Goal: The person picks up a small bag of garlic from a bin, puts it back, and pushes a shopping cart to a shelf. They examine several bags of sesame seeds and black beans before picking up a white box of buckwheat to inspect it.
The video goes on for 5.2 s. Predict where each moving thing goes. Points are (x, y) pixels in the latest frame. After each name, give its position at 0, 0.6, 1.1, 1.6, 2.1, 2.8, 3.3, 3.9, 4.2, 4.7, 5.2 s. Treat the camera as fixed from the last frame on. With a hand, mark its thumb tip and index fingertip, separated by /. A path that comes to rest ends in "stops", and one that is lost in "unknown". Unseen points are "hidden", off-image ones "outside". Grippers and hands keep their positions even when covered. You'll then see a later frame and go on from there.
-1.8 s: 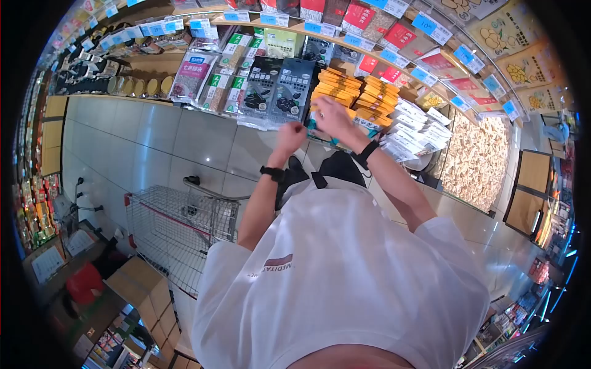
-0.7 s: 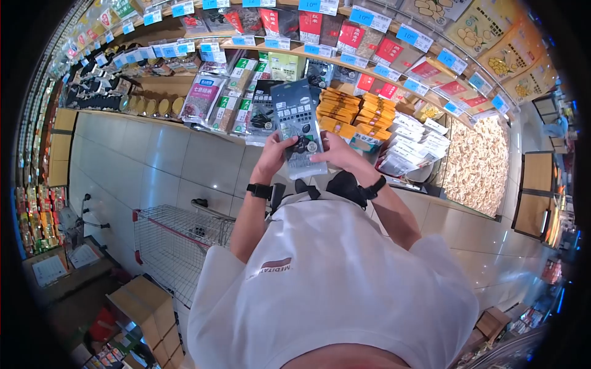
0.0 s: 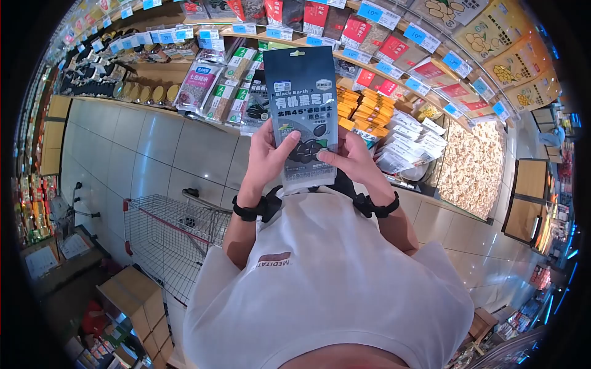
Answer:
dark gray bag of black sesame seeds: (304, 116) (296, 119) (296, 121) (285, 122) (296, 105) stops
left hand: (297, 133)/(297, 120) (298, 143)/(298, 113) (298, 146)/(296, 117) (284, 130)/(281, 124) (290, 108)/(284, 99) (296, 128)/(283, 101) (271, 116)/(247, 98) (269, 114)/(258, 90) (259, 106)/(248, 93) (224, 113)/(213, 108) (228, 120)/(212, 118)
right hand: (320, 155)/(319, 133) (323, 141)/(309, 137) (318, 146)/(302, 141) (297, 156)/(297, 148) (292, 152)/(297, 140) (296, 146)/(296, 146) (310, 143)/(308, 141) (310, 143)/(308, 141) (301, 142)/(306, 135) (319, 142)/(321, 141) (319, 143)/(318, 144)

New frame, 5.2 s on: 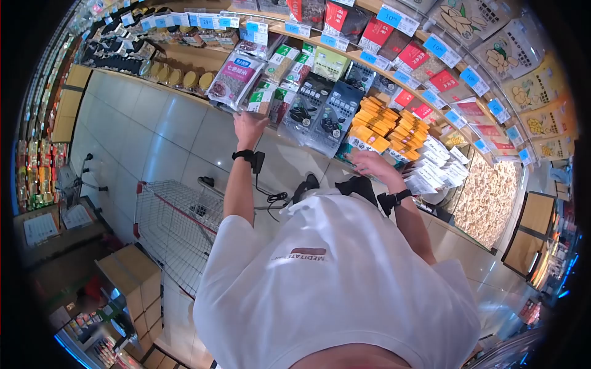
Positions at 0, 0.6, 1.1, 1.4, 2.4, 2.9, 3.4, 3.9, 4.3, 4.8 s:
white and green box of buckwheat: (260, 101) (328, 126) (371, 149) (375, 150) (371, 152) (376, 155) (352, 144) (279, 134) (289, 109) (318, 122)
left hand: (266, 120)/(248, 114) (314, 163)/(310, 133) (348, 161)/(344, 144) (365, 172)/(359, 143) (369, 180)/(360, 156) (360, 175)/(362, 152) (338, 170)/(338, 143) (278, 157)/(279, 143) (276, 144)/(278, 126) (305, 168)/(308, 136)
right hand: (356, 159)/(353, 159) (330, 146)/(329, 117) (383, 157)/(370, 127) (396, 162)/(374, 133) (384, 169)/(376, 141) (389, 169)/(379, 144) (369, 159)/(367, 138) (387, 162)/(383, 149) (376, 165)/(369, 153) (369, 168)/(364, 156)

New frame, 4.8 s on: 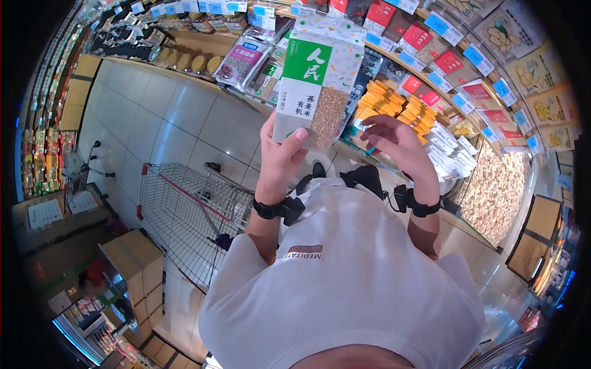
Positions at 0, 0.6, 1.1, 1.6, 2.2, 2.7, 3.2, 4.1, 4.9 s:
white and green box of buckwheat: (316, 85) (298, 90) (258, 95) (263, 83) (265, 82) (265, 82) (270, 69) (265, 78) (265, 78)
left hand: (302, 128)/(308, 102) (293, 119)/(297, 101) (253, 103)/(256, 101) (257, 93)/(255, 96) (263, 92)/(260, 96) (263, 91)/(261, 97) (274, 75)/(275, 64) (274, 81)/(282, 65) (285, 59)/(286, 51)
right hand: (371, 138)/(366, 127) (389, 138)/(382, 124) (420, 135)/(414, 127) (422, 129)/(418, 122) (411, 118)/(406, 113) (407, 118)/(403, 113) (415, 127)/(411, 121) (416, 122)/(412, 119) (416, 130)/(413, 125)

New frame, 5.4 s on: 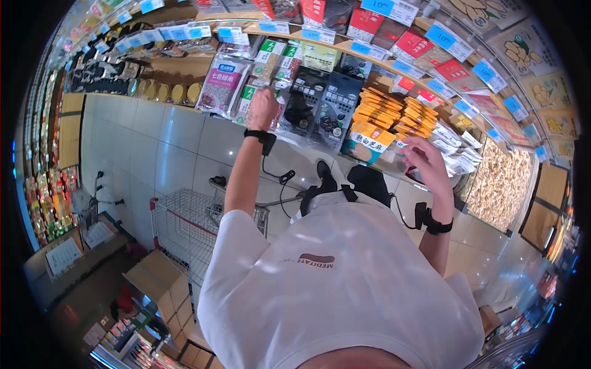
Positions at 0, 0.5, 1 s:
left hand: (274, 95)/(273, 94) (278, 108)/(272, 102) (272, 214)/(266, 208)
right hand: (407, 150)/(404, 144) (395, 158)/(392, 148) (358, 179)/(350, 169)

